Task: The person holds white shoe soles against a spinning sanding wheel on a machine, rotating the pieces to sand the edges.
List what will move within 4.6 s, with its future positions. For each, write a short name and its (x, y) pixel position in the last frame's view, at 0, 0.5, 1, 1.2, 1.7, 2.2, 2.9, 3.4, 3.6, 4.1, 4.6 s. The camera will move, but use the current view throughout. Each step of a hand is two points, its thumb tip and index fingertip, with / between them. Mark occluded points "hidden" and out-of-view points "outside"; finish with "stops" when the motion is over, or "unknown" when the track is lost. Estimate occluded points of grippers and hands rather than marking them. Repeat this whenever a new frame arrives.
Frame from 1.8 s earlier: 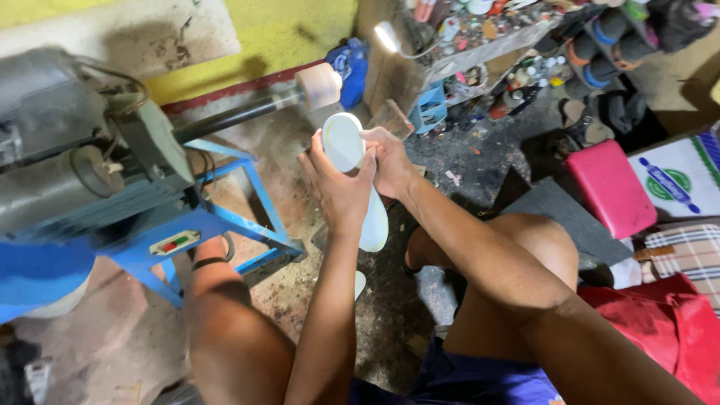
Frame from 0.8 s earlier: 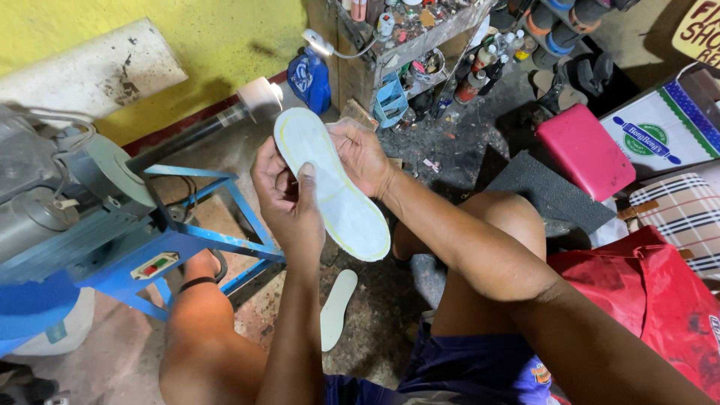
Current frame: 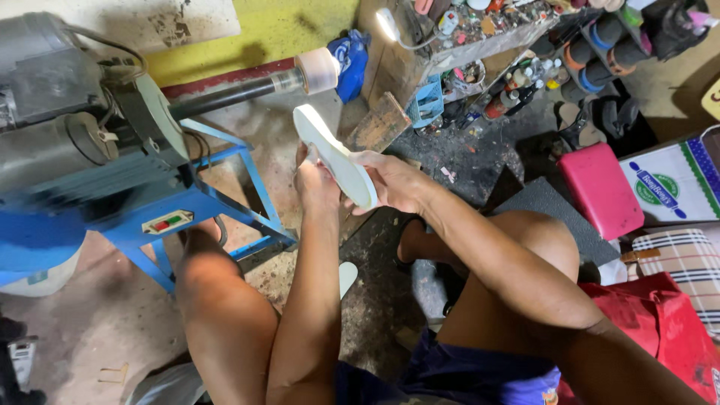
white shoe sole: (334, 156) (334, 127) (332, 119) (333, 119) (333, 122) (338, 130) (343, 144) (344, 159) (342, 168) (340, 158) (340, 155)
left hand: (309, 147)/(309, 135) (314, 112)/(331, 114) (315, 99)/(327, 103) (311, 99)/(329, 104) (307, 104)/(329, 104) (313, 112)/(327, 110) (324, 125)/(326, 113) (336, 137)/(328, 125) (341, 141)/(331, 131) (335, 128)/(326, 124) (333, 123)/(321, 116)
right hand: (353, 155)/(336, 173) (341, 120)/(330, 134) (337, 105)/(330, 126) (336, 104)/(329, 124) (341, 115)/(329, 127) (348, 130)/(334, 132) (355, 155)/(340, 147) (357, 178)/(343, 169) (355, 145)/(349, 144) (328, 118)/(324, 124) (326, 112)/(322, 116)

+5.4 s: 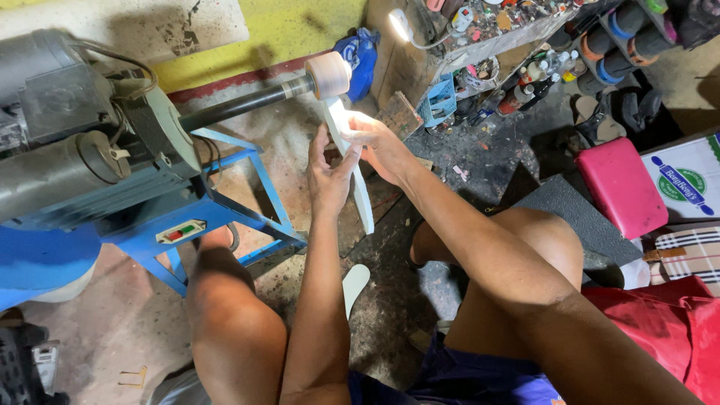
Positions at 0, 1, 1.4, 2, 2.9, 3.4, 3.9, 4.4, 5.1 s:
white shoe sole: (353, 165) (367, 175) (368, 176) (375, 176) (353, 175) (344, 163) (347, 165) (351, 167) (362, 165)
left hand: (358, 146)/(328, 121) (356, 165)/(328, 137) (359, 159)/(328, 134) (365, 165)/(332, 135) (352, 150)/(335, 132) (340, 130)/(332, 126) (346, 136)/(330, 120) (354, 149)/(326, 121) (377, 158)/(325, 121)
right hand: (345, 134)/(334, 120) (378, 123)/(348, 135) (377, 119)/(350, 129) (383, 120)/(355, 130) (339, 130)/(330, 136) (330, 115)/(326, 125) (335, 118)/(330, 121) (341, 124)/(332, 119) (370, 126)/(350, 125)

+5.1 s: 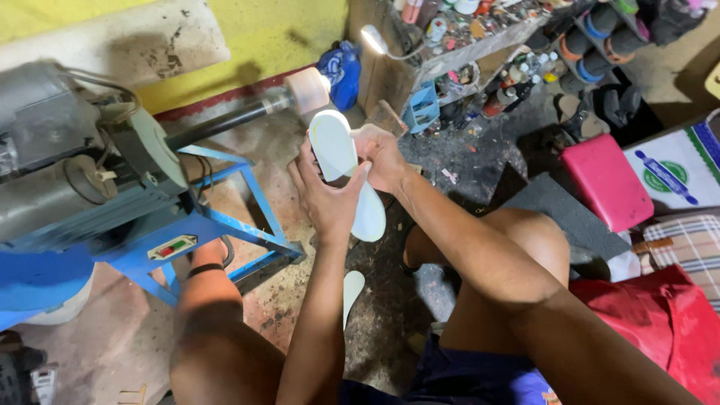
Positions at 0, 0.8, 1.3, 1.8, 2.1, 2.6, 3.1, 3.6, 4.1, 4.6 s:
white shoe sole: (350, 177) (347, 182) (341, 175) (339, 172) (339, 171) (335, 167) (353, 176) (342, 175) stops
left hand: (363, 169)/(310, 136) (358, 178)/(310, 143) (342, 162)/(309, 142) (342, 158)/(313, 131) (345, 160)/(310, 128) (347, 163)/(308, 126) (343, 164)/(315, 133) (337, 169)/(309, 141) (344, 165)/(306, 145) (337, 153)/(305, 134)
right hand: (356, 137)/(337, 137) (342, 144)/(324, 140) (323, 135)/(315, 137) (321, 132)/(314, 134) (322, 133)/(313, 131) (326, 136)/(312, 129) (361, 123)/(339, 129) (328, 147)/(331, 135) (323, 145)/(320, 150) (318, 135)/(316, 144)

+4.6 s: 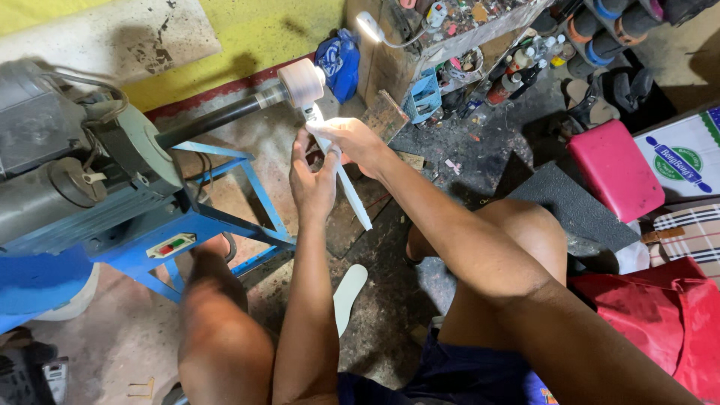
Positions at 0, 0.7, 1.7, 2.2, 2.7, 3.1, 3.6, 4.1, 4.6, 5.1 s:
left hand: (335, 147)/(301, 126) (339, 150)/(304, 124) (344, 164)/(310, 126) (331, 170)/(305, 134) (315, 163)/(307, 135) (326, 161)/(302, 134) (329, 147)/(298, 121) (328, 143)/(300, 116) (326, 139)/(298, 106) (333, 145)/(301, 115)
right hand: (315, 127)/(314, 136) (315, 130)/(313, 133) (319, 142)/(310, 128) (316, 159)/(322, 122) (328, 150)/(331, 124) (310, 151)/(319, 124) (314, 130)/(307, 131) (317, 125)/(310, 130) (317, 120)/(310, 129) (318, 127)/(311, 128)

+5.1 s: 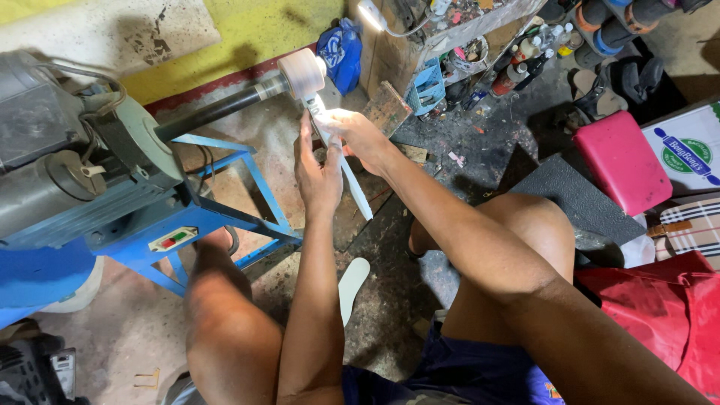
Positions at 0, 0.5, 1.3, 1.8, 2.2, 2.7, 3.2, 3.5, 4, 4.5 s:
left hand: (337, 139)/(304, 110) (341, 150)/(309, 117) (343, 155)/(311, 121) (319, 163)/(303, 131) (314, 155)/(303, 134) (347, 160)/(306, 122) (337, 152)/(319, 121) (336, 149)/(317, 119) (339, 152)/(310, 116) (314, 165)/(284, 140)
right hand: (321, 122)/(314, 123) (323, 132)/(315, 123) (327, 140)/(314, 112) (334, 142)/(335, 119) (334, 143)/(331, 121) (330, 145)/(334, 129) (317, 129)/(315, 139) (318, 128)/(313, 128) stops

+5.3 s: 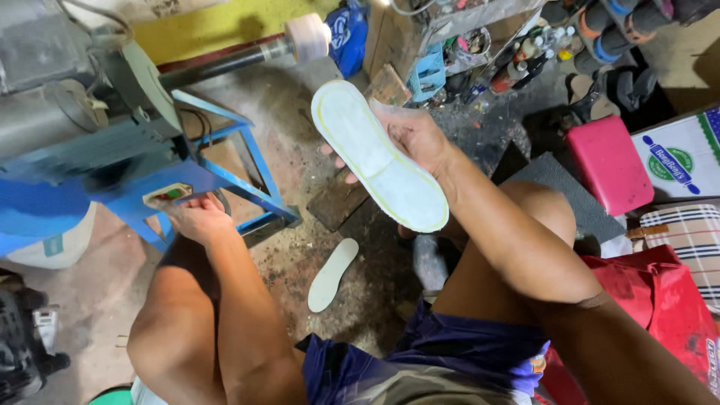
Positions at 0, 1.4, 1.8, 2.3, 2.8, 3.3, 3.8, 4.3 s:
white shoe sole: (377, 158) (439, 97) (403, 123) (361, 150) (369, 154) (345, 182) (350, 213) (331, 214)
white shoe sole: (332, 275) (339, 164) (333, 144) (339, 154) (344, 157) (307, 196) (314, 232) (297, 232)
left hand: (150, 198)/(167, 185) (327, 173)/(357, 156) (311, 154)/(355, 125) (357, 174)/(341, 132) (374, 188)/(350, 149) (355, 247)/(307, 141) (379, 270)/(312, 185) (320, 220)/(300, 162)
right hand: (374, 97)/(328, 116) (446, 38)/(406, 25) (400, 77)/(391, 33) (340, 133)/(354, 69) (347, 161)/(361, 80) (343, 224)/(349, 128) (359, 259)/(353, 160) (357, 243)/(324, 150)

